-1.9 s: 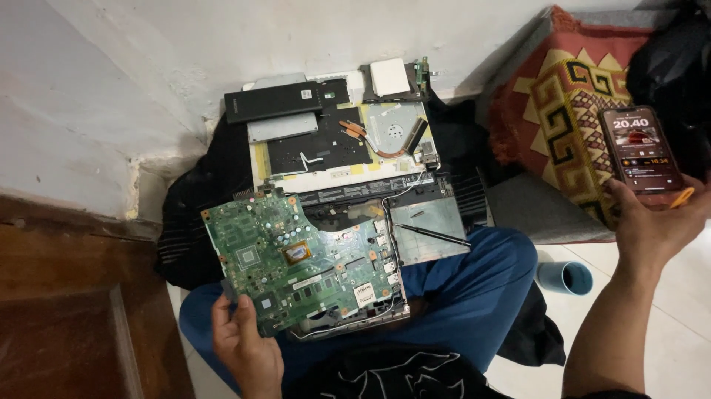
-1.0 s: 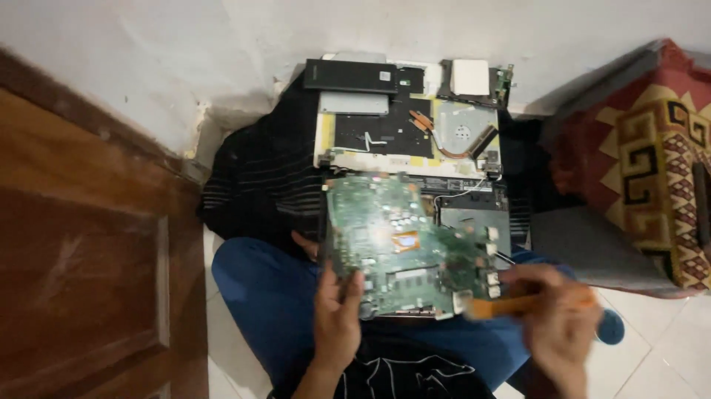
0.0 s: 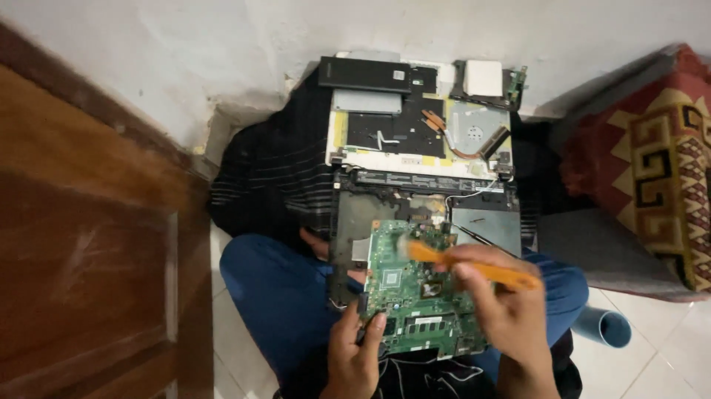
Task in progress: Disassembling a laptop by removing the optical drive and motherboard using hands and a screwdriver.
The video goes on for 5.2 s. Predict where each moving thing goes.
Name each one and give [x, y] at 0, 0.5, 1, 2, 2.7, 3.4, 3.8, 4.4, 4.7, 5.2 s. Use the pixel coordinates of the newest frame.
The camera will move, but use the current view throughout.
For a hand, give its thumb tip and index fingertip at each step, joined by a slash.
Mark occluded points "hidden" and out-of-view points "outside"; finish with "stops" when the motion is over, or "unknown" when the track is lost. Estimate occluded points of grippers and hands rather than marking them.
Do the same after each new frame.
green laptop motherboard: [429, 299] [430, 304] [425, 298] [437, 323] [422, 290] [396, 274] [370, 262] [352, 180] [353, 188] [355, 191]
orange-handled brush: [467, 264] [511, 272] [520, 282] [437, 301] [382, 361] [466, 348] [534, 316] [539, 287] [469, 293] [450, 284]
thin white antenna cable: [450, 205] [450, 205] [450, 205] [450, 205] [450, 205] [450, 205] [450, 205] [450, 205] [450, 205] [455, 234]
left hand: [382, 323]/[386, 316] [382, 324]/[385, 313] [376, 320]/[382, 316] [396, 335]/[396, 318] [334, 314]/[368, 289] [338, 302]/[349, 300] [314, 288]/[321, 277] [317, 182]/[304, 168] [318, 186]/[306, 174] [319, 194]/[308, 181]
right hand: [461, 262]/[454, 250] [493, 275]/[488, 263] [495, 283]/[489, 272] [437, 296]/[428, 299] [398, 392]/[394, 384] [445, 353]/[439, 339] [526, 313]/[522, 302] [534, 282]/[525, 281] [459, 300]/[453, 290] [440, 285]/[446, 287]

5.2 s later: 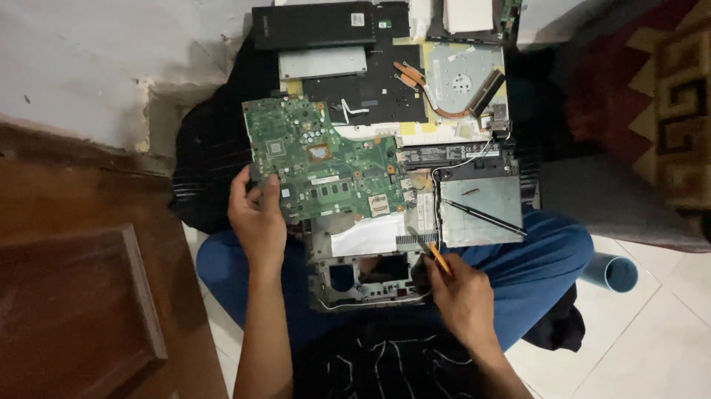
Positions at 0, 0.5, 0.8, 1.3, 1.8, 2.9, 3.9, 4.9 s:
green laptop motherboard: [323, 164] [325, 165] [325, 167] [335, 192] [338, 192] [338, 192] [328, 190] [316, 50]
orange-handled brush: [442, 263] [438, 260] [419, 249] [445, 259] [460, 260] [466, 258] [468, 257] [451, 263]
thin white antenna cable: [438, 233] [420, 254] [416, 237] [436, 254] [456, 266] [487, 245] [461, 251] [449, 220]
left hand: [274, 183]/[259, 166] [274, 185]/[260, 168] [273, 187]/[259, 168] [288, 205]/[268, 184] [368, 226]/[362, 215] [444, 205]/[434, 192] [258, 187]/[267, 208] [246, 48]/[256, 72]
right hand: [430, 266]/[437, 266] [416, 258]/[415, 258] [407, 256]/[408, 261] [429, 266]/[428, 266] [440, 264]/[432, 271] [443, 268]/[437, 273] [446, 261]/[439, 270] [431, 268]/[428, 274]

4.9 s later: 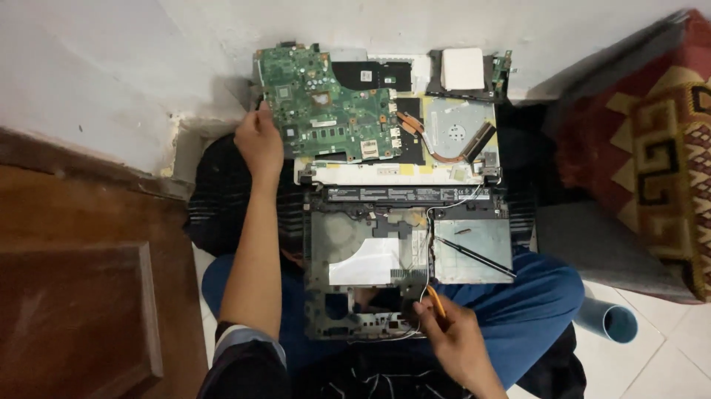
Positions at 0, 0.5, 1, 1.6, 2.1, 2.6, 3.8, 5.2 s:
orange-handled brush: [439, 307] [437, 304] [442, 288] [439, 285] [484, 267] [420, 163] [440, 179] [440, 179]
black tweezers: [478, 257] [478, 257] [478, 257] [478, 257] [478, 257] [478, 257] [465, 258] [468, 226]
thin white antenna cable: [429, 268] [427, 278] [435, 297] [445, 292] [437, 300] [422, 282] [437, 285] [419, 269]
left hand: [265, 108]/[272, 126] [272, 146]/[256, 145] [426, 250]/[414, 259] [430, 247]/[418, 251] [426, 247]/[416, 257] [425, 241]/[416, 244] [419, 252]/[418, 255] [409, 251]/[407, 239]
right hand: [419, 310]/[417, 316] [416, 312]/[415, 312] [423, 298]/[422, 295] [428, 296]/[424, 297] [473, 274]/[467, 272] [428, 169]/[427, 156] [465, 264]/[469, 256] [477, 240]/[481, 226]

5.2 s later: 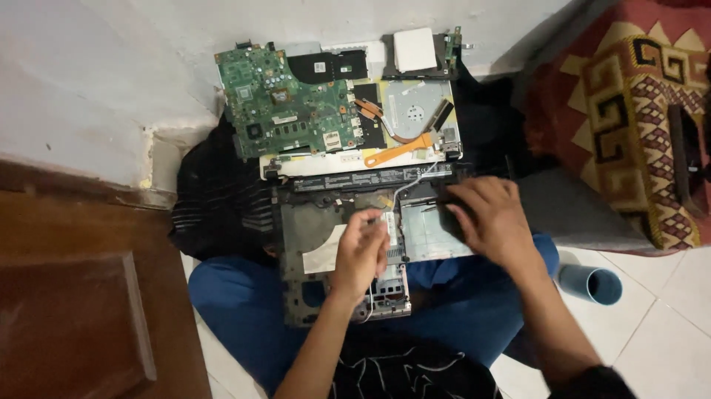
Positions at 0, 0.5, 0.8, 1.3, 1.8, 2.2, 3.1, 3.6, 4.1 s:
thin white antenna cable: [378, 233] [422, 286] [456, 283] [388, 312] [288, 176] stops
left hand: [382, 226]/[383, 216] [399, 366]/[403, 360] [347, 373]/[355, 376] [297, 394]/[297, 397] [150, 172]/[129, 153] [283, 218]/[265, 211] [298, 287]/[309, 280] [298, 288]/[308, 282] [293, 272]/[309, 276]
right hand: [447, 209]/[449, 195] [422, 317]/[399, 321] [467, 274]/[449, 291] [348, 358]/[334, 357] [409, 340]/[392, 340] [432, 262]/[433, 253] [363, 188]/[357, 176] [368, 189]/[365, 174] [518, 226]/[516, 215]

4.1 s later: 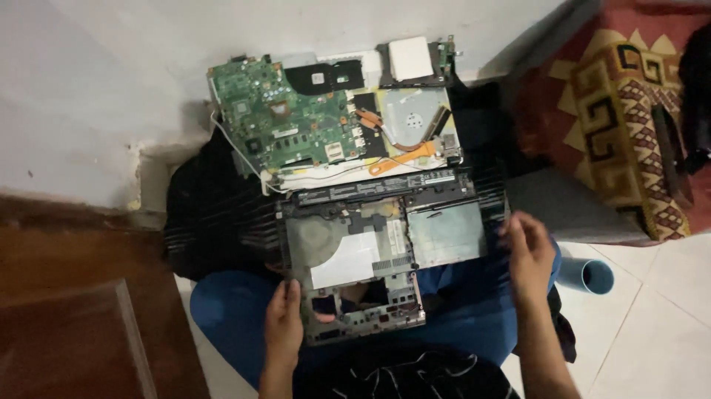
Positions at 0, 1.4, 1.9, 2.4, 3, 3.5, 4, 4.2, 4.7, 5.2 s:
black laptop bottom case: [383, 250] [388, 253] [383, 254] [383, 268] [383, 291] stops
black tweezers: [447, 206] [447, 206] [447, 206] [447, 206] [447, 206] [447, 206] [426, 261] [426, 263] [425, 270] [437, 227]
left hand: [294, 284]/[309, 286] [289, 285]/[308, 289] [283, 286]/[299, 284] [283, 304]/[296, 301] [285, 323]/[299, 314] [286, 333]/[300, 326] stops
right hand: [514, 223]/[511, 212] [527, 230]/[474, 198] [476, 193]/[456, 191] [465, 212]/[457, 202] [467, 227]/[456, 226] [469, 245]/[479, 234] [433, 284]/[424, 269] [439, 278]/[430, 257] [444, 286]/[427, 262] [452, 247]/[430, 226]

